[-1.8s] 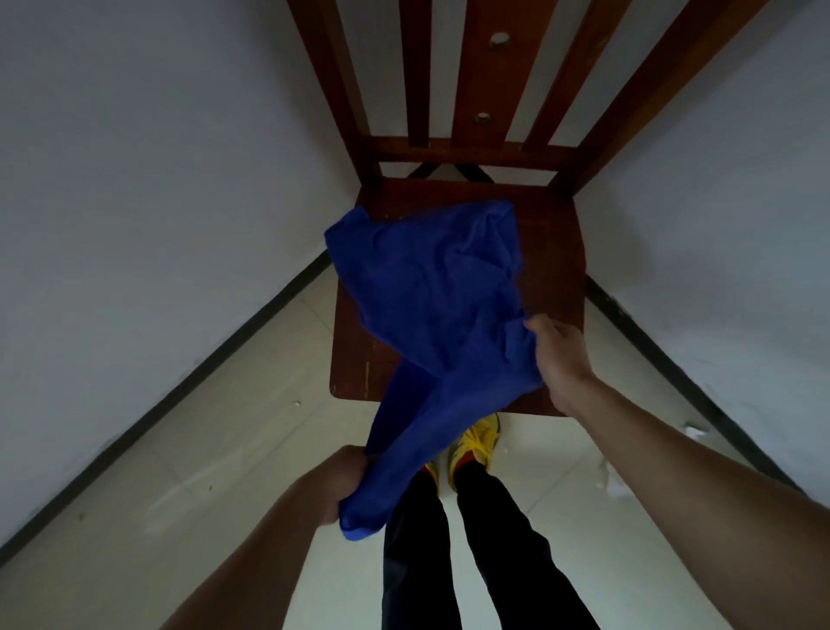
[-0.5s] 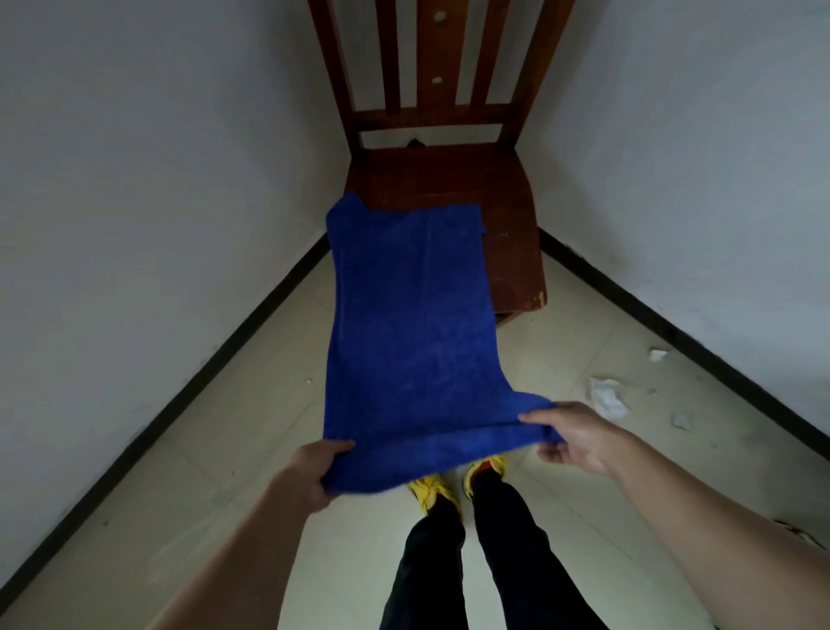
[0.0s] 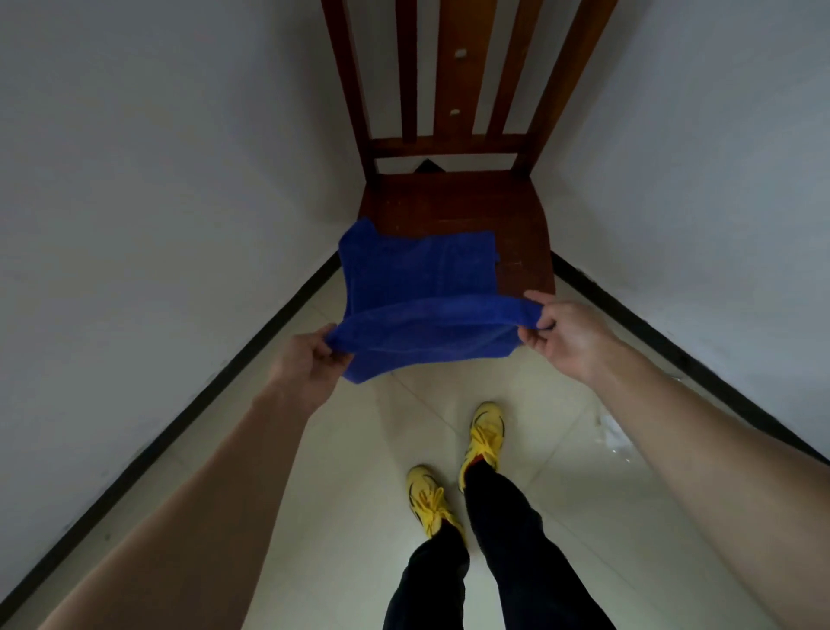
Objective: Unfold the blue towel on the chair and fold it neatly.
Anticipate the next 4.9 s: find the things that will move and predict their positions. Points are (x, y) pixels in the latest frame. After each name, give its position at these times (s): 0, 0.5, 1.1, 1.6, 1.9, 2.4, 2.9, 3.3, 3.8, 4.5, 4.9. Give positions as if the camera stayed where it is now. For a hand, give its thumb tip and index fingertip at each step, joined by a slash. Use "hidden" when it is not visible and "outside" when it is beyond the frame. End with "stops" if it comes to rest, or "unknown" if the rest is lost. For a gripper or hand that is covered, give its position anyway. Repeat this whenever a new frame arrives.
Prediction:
blue towel: (425, 301) (431, 271) (427, 289) (482, 264) (481, 266) (475, 246) (464, 255) (432, 263) (435, 257) (435, 265) (425, 257)
left hand: (335, 358)/(343, 331) (357, 258)/(353, 284) (364, 250)/(370, 226) (426, 226)/(415, 216) (393, 216)/(383, 224) (387, 175)/(380, 189) (406, 317)/(394, 310) (378, 317)/(355, 308) (369, 261)/(379, 258) (373, 232)/(365, 234) (337, 212)/(336, 195)
right hand: (537, 326)/(524, 297) (508, 244)/(525, 260) (464, 252)/(478, 250) (555, 236)/(549, 225) (537, 229)/(537, 234) (525, 180)/(542, 168) (543, 283)/(546, 279) (495, 300)/(509, 281) (489, 228)/(494, 232) (495, 227)/(510, 231) (496, 181)/(499, 183)

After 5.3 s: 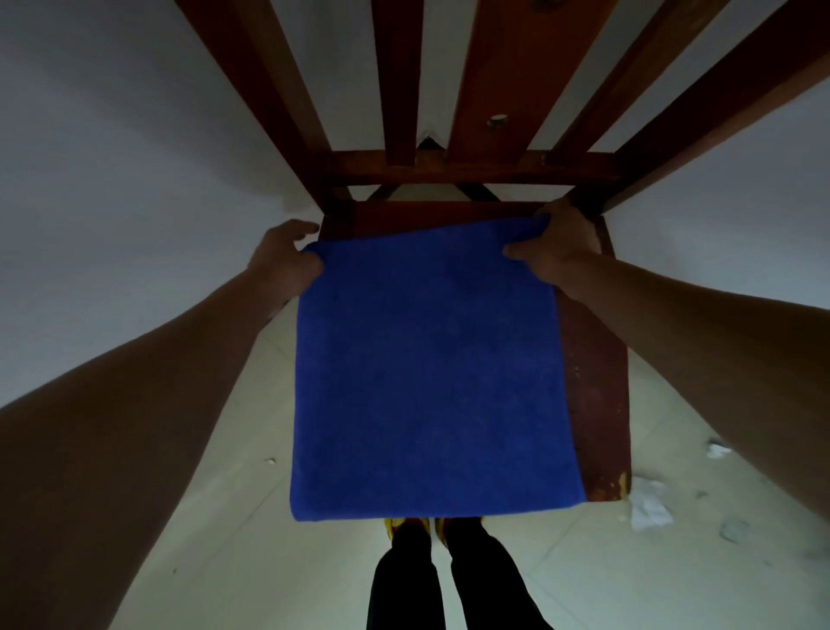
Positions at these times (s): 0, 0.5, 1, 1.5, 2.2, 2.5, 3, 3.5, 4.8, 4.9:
blue towel: (434, 373) (455, 351) (455, 348) (449, 388) (465, 378) (460, 361) (453, 346) (454, 342) (463, 372) (467, 391)
left hand: (316, 267)/(315, 227) (324, 221)/(317, 218) (337, 436)/(306, 438) (318, 530)/(310, 527) (286, 369)/(288, 371) (297, 305)/(300, 302) (374, 321)/(362, 285) (359, 366)/(342, 357) (456, 510)/(451, 500) (445, 532)/(443, 511)
right hand: (501, 245)/(540, 210) (585, 235)/(606, 218) (552, 466)/(582, 463) (576, 528)/(588, 522) (658, 386)/(643, 367) (621, 324)/(625, 317) (530, 300)/(528, 248) (556, 351)/(583, 310) (529, 479)/(543, 474) (534, 502)/(547, 483)

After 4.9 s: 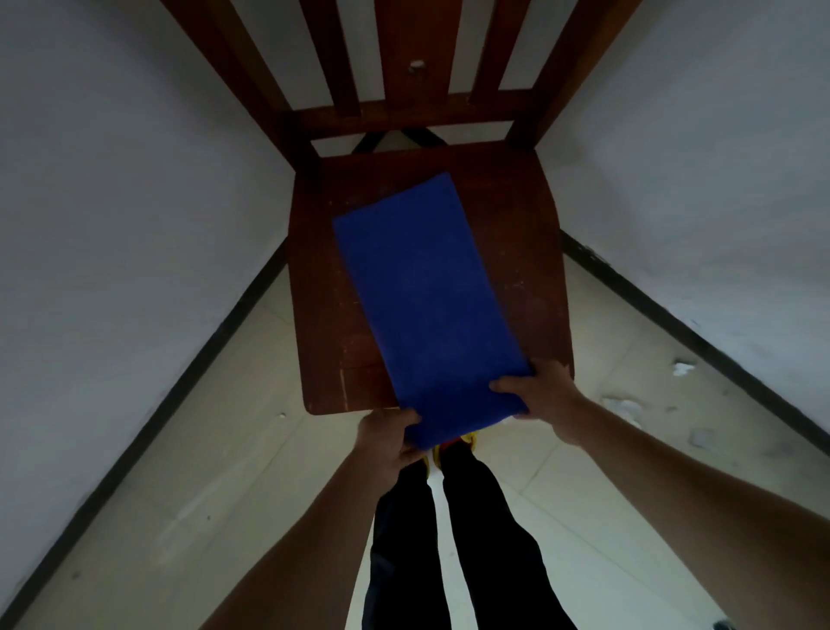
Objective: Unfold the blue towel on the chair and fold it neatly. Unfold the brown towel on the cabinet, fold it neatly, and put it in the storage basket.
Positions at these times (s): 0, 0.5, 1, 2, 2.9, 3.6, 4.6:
blue towel: (431, 309) (408, 262) (413, 254) (410, 252) (410, 252) hidden hidden
left hand: (420, 419)/(419, 407) (345, 275)/(355, 275) (345, 249)/(355, 243) (397, 313)/(393, 302) outside outside unknown
right hand: (490, 388)/(503, 376) (466, 228)/(462, 235) (452, 199)/(467, 171) (497, 293)/(495, 263) outside outside unknown

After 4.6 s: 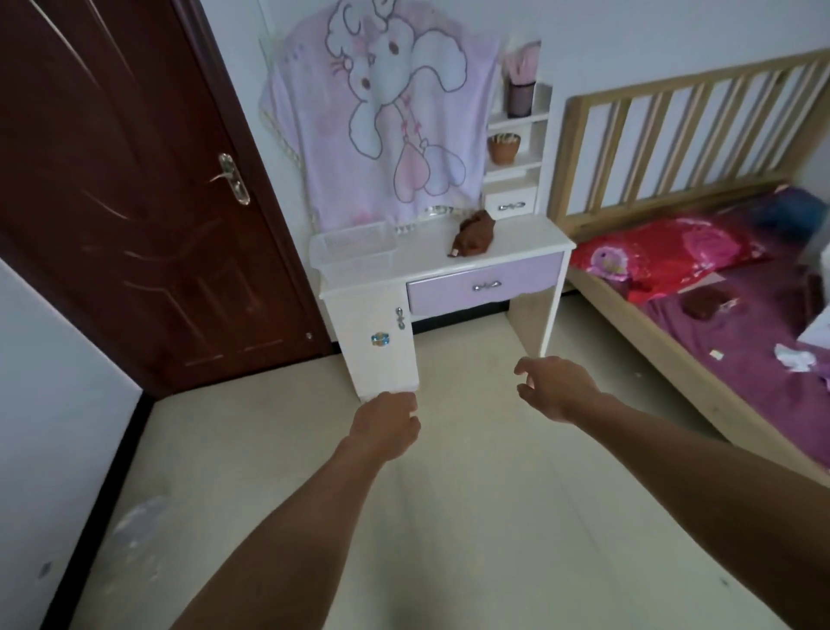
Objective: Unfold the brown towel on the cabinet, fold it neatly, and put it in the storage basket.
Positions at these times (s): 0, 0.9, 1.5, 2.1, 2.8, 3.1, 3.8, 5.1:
brown towel: (473, 235) (473, 235) (473, 235) (473, 223) (450, 200) (440, 197) (463, 188) (469, 241)
left hand: (413, 414)/(414, 403) (442, 234)/(442, 236) (448, 236)/(449, 236) (447, 231)/(443, 231) (412, 166)/(412, 166) (395, 160)/(392, 161) (380, 174)/(376, 178) (430, 253)/(428, 255)
right hand: (520, 383)/(517, 368) (501, 227)/(502, 226) (479, 233)/(475, 232) (473, 214)/(478, 215) (487, 183)/(487, 182) (494, 170)/(493, 171) (506, 128)/(511, 132) (476, 238)/(471, 238)

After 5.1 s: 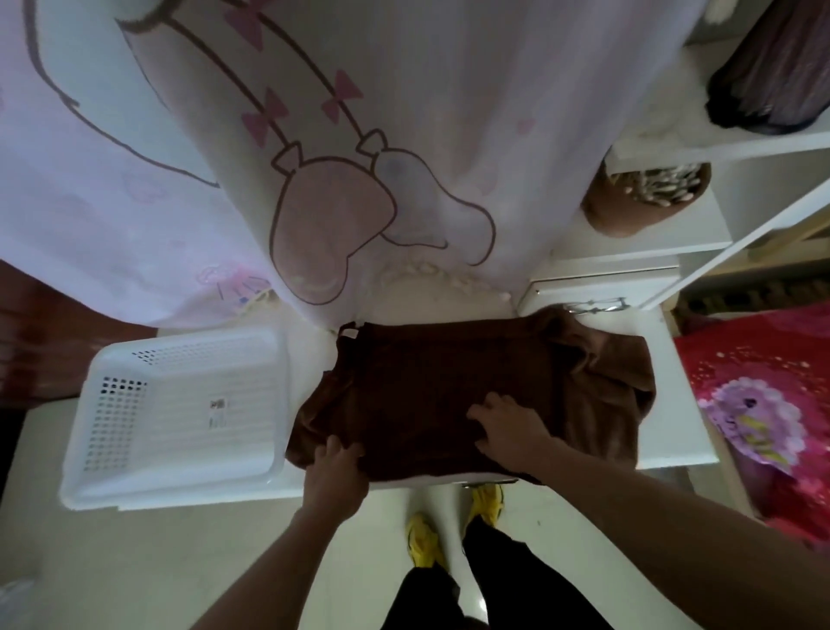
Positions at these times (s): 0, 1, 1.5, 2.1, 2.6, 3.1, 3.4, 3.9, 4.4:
brown towel: (467, 396) (459, 410) (453, 406) (476, 411) (521, 415) (550, 417) (538, 441) (505, 439) (426, 416)
left hand: (362, 470)/(362, 450) (354, 392)/(348, 358) (445, 420)/(443, 407) (519, 473)/(514, 485) (652, 505)/(636, 503) (633, 508)/(601, 501) (595, 536)/(610, 538) (487, 494)/(482, 548) (323, 504)/(337, 518)
right hand: (480, 439)/(470, 412) (487, 382)/(476, 336) (594, 402)/(593, 392) (627, 373)/(618, 344) (661, 348)/(668, 351) (674, 328)/(675, 326) (607, 316)/(614, 314) (479, 319)/(491, 317) (355, 331)/(355, 327)

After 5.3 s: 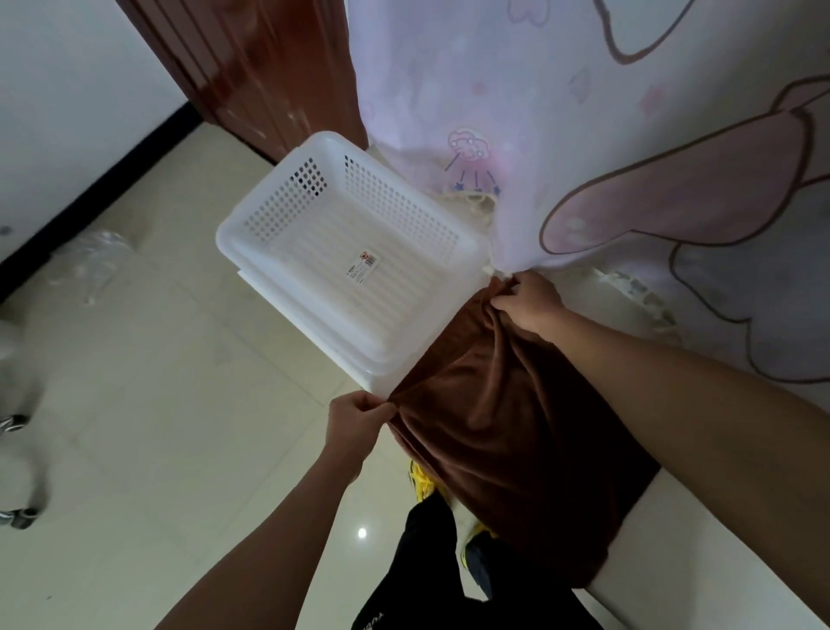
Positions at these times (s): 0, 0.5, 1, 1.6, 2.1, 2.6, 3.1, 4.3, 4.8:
brown towel: (521, 429) (554, 462) (572, 543) (549, 541) (514, 490) (499, 500) (502, 497) (576, 544) (647, 587)
left hand: (392, 410)/(389, 416) (417, 441)/(415, 437) (424, 470)/(454, 489) (427, 561)/(371, 559) (372, 514)/(378, 509) (345, 484)/(350, 501) (349, 509)/(361, 505) (395, 449)/(382, 454) (432, 378)/(429, 414)
right hand: (493, 301)/(501, 295) (583, 331)/(580, 313) (722, 477)/(710, 468) (578, 458)/(579, 458) (504, 415)/(510, 408) (556, 425)/(551, 432) (489, 392)/(488, 385) outside outside

